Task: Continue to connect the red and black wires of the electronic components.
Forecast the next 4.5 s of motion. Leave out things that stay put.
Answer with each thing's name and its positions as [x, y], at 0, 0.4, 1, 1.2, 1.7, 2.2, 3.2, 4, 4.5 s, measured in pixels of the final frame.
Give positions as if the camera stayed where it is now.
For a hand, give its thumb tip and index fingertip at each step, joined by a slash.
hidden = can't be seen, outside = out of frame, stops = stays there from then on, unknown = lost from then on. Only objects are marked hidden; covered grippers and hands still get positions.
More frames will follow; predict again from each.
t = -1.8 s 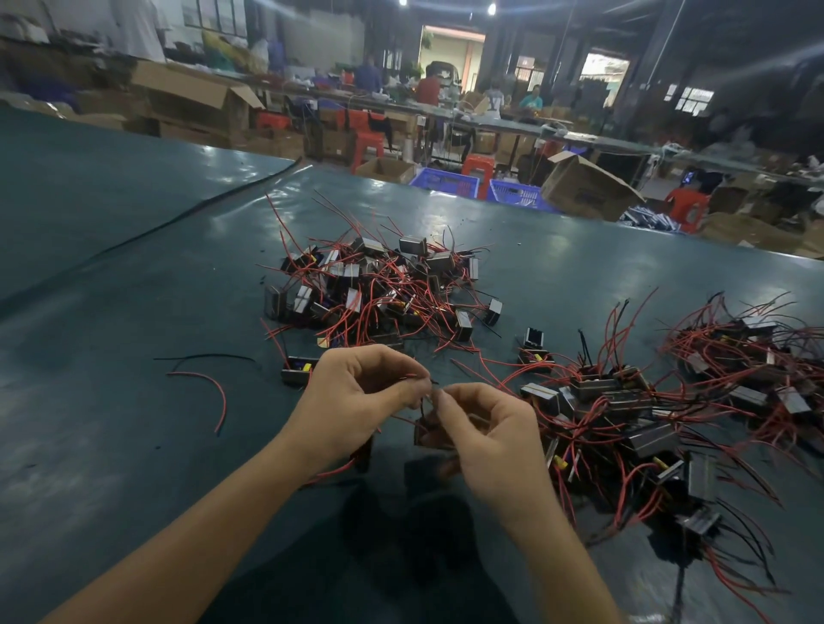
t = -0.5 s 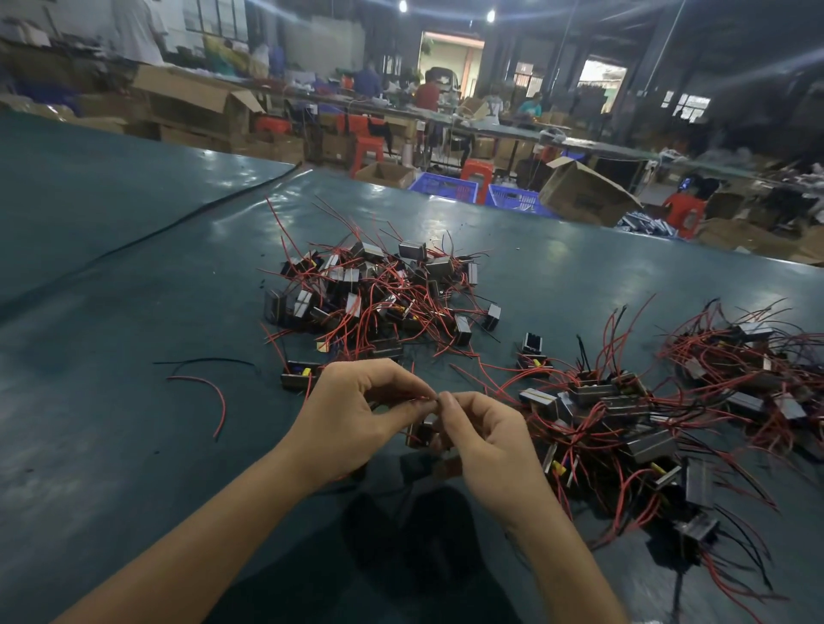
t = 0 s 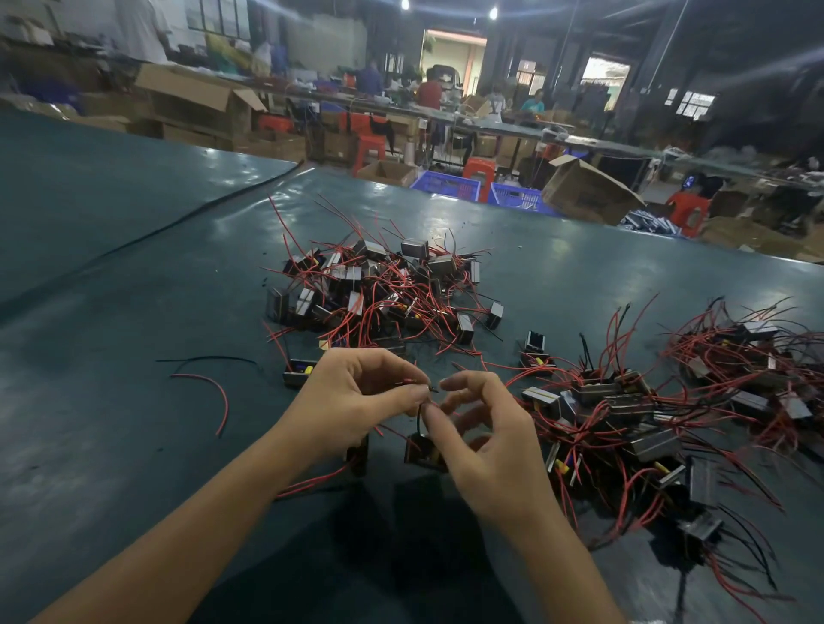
small black module with red and black wires: [358, 454] [358, 447] [362, 463] [358, 463] [360, 460] [360, 457] [383, 444] [381, 441] [392, 460]
small black module with red and black wires: [424, 452] [427, 464] [429, 451] [425, 457] [431, 458] [429, 455] [449, 445] [445, 440] [433, 452]
left hand: [422, 392]/[427, 385] [425, 399]/[428, 397] [432, 412]/[428, 407] [429, 419]/[428, 413] [432, 418]/[432, 409] [432, 413]/[428, 407] [403, 362]/[406, 373] [398, 351]/[402, 362] [430, 382]/[441, 342]
right hand: [425, 406]/[434, 395] [431, 403]/[432, 392] [442, 391]/[432, 397] [437, 392]/[423, 403] [441, 386]/[427, 411] [441, 386]/[429, 407] [474, 382]/[465, 394] [414, 414]/[411, 405] [432, 395]/[427, 389]

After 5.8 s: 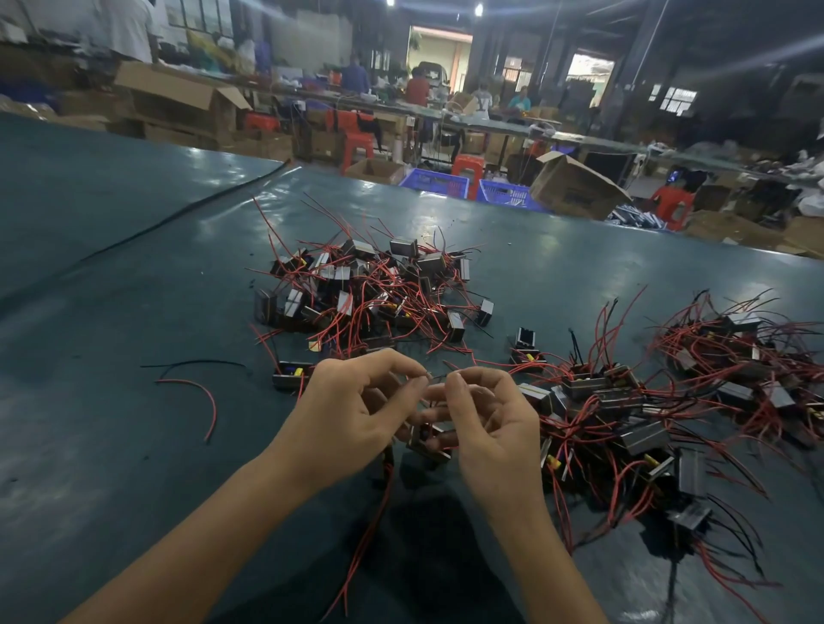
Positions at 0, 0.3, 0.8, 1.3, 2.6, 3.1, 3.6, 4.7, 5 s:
small black module with red and black wires: [431, 444] [425, 446] [421, 446] [424, 446] [420, 447] [419, 450] [409, 460] stops
left hand: [424, 384]/[428, 380] [426, 383]/[432, 376] [415, 383]/[430, 386] [423, 399]/[434, 407] [427, 394]/[432, 391] [426, 396]/[431, 394] [423, 409]/[429, 411] [420, 396]/[425, 388] [425, 403]/[429, 395]
right hand: [449, 382]/[446, 381] [428, 389]/[421, 382] [424, 395]/[424, 385] [438, 385]/[437, 385] [435, 393]/[431, 410] [430, 407]/[427, 400] [427, 409]/[429, 397] [424, 399]/[418, 413] [428, 386]/[427, 444]

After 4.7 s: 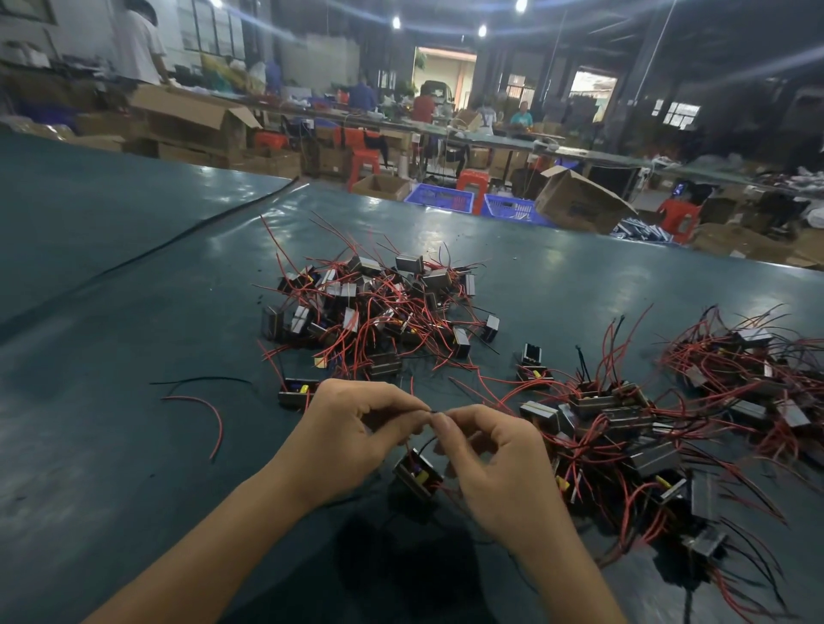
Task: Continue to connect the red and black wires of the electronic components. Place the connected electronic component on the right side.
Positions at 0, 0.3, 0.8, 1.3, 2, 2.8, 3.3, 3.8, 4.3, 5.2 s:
small black module with red and black wires: hidden hidden hidden hidden hidden hidden [384, 461] [383, 461] [386, 449] [396, 439]
small black module with red and black wires: [418, 475] [415, 475] [415, 476] [418, 491] [420, 487] [421, 495] [418, 486] [417, 480] [425, 470] [447, 420]
small black module with red and black wires: [297, 394] [297, 394] [297, 394] [297, 394] [297, 394] [297, 394] [297, 394] [297, 394] [297, 394] [296, 368]
left hand: [426, 415]/[431, 407] [431, 423]/[435, 414] [433, 431]/[435, 424] [429, 428]/[437, 426] [426, 421]/[433, 419] [430, 420]/[436, 417] [425, 410]/[432, 411] [421, 418]/[429, 414] [294, 356]/[268, 375] [281, 336]/[279, 347]
right hand: [430, 418]/[424, 433] [434, 405]/[433, 466] [436, 422]/[444, 437] [437, 419]/[441, 427] [429, 417]/[431, 412] [440, 416]/[442, 429] [444, 418]/[438, 402] [458, 401]/[455, 419] [477, 396]/[476, 383] [440, 426]/[449, 424]

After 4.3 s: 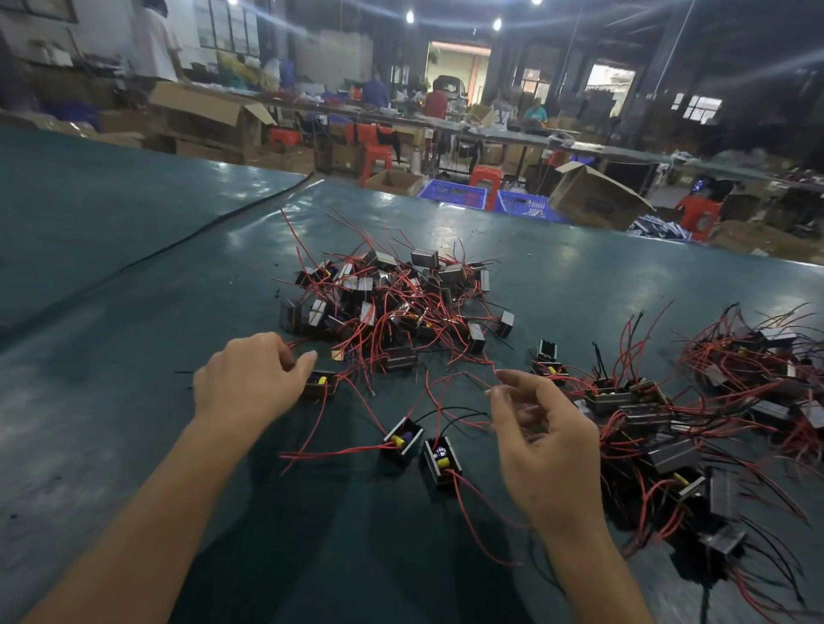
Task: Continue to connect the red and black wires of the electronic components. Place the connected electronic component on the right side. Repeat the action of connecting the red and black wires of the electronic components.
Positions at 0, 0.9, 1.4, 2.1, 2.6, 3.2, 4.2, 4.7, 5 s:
small black module with red and black wires: [403, 439] [412, 429] [520, 393] hidden hidden hidden hidden hidden hidden
small black module with red and black wires: [442, 461] [463, 413] [545, 354] [641, 396] stops
small black module with red and black wires: [318, 385] [317, 358] [326, 378] [284, 331] [346, 389] [321, 374] [396, 410] stops
small black module with red and black wires: [399, 359] [399, 359] [399, 359] [399, 359] [396, 354] [454, 418] [433, 456] [457, 465] [453, 464]
left hand: [312, 348]/[288, 366] [300, 328]/[297, 339] [311, 348]/[307, 352] [260, 297]/[266, 296] [358, 358]/[364, 366] [327, 332]/[334, 339] [383, 371]/[390, 377] [379, 369]/[387, 373] [397, 373]/[402, 376]
right hand: [493, 389]/[492, 376] [456, 418]/[465, 416] [544, 371]/[559, 354] [500, 382]/[513, 357] [387, 376]/[395, 340] [440, 403]/[465, 396] [415, 465]/[384, 440] [444, 404]/[468, 446] [446, 402]/[453, 432]

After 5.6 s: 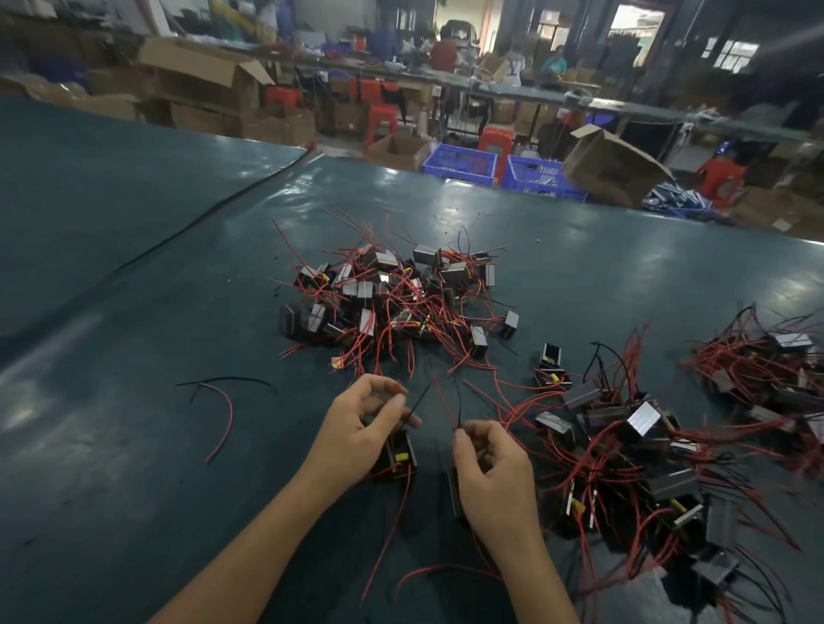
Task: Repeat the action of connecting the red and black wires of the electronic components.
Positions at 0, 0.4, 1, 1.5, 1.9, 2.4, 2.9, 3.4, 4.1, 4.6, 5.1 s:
small black module with red and black wires: [400, 453] [403, 454] [411, 472] [398, 466] [391, 466] [387, 466] [388, 458] [387, 457] [386, 455] [388, 456] hidden
small black module with red and black wires: [456, 494] [468, 504] [455, 519] [442, 533] [441, 532] [445, 525] [447, 524] [448, 524] [447, 523] [446, 520] [442, 517]
left hand: [400, 399]/[404, 397] [408, 400]/[409, 396] [430, 408]/[433, 401] [418, 405]/[422, 402] [415, 407]/[419, 392] [415, 404]/[428, 394] [415, 396]/[422, 395] [428, 409]/[437, 403] [420, 399]/[425, 412] [424, 401]/[429, 403] [419, 406]/[416, 402]
right hand: [455, 431]/[450, 438] [464, 419]/[450, 436] [430, 446]/[424, 431] [428, 454]/[423, 425] [426, 456]/[420, 435] [423, 395]/[414, 382] [414, 379]/[416, 395] [427, 382]/[438, 415] [416, 392]/[420, 391] [423, 393]/[426, 401] [421, 395]/[419, 402]

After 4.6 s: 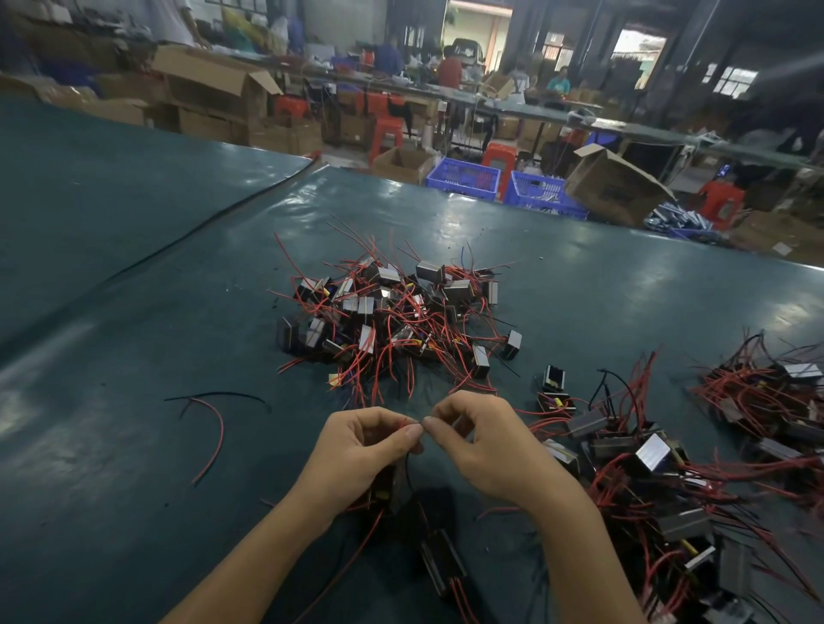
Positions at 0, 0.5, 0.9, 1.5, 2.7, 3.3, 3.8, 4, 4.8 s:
small black module with red and black wires: [382, 488] hidden hidden hidden hidden hidden hidden hidden [363, 487]
left hand: [421, 429]/[427, 431] [416, 433]/[414, 428] [426, 447]/[423, 449] [409, 429]/[412, 428] [423, 444]/[418, 441] [420, 438]/[413, 436] [417, 437]/[417, 436] [412, 439]/[416, 441] [404, 432]/[407, 425]
right hand: [421, 419]/[424, 428] [419, 422]/[416, 429] [418, 435]/[429, 452] [412, 415]/[418, 433] [418, 424]/[429, 444] [417, 424]/[431, 447] [424, 439]/[423, 444] [405, 443]/[416, 443] [412, 411]/[401, 428]

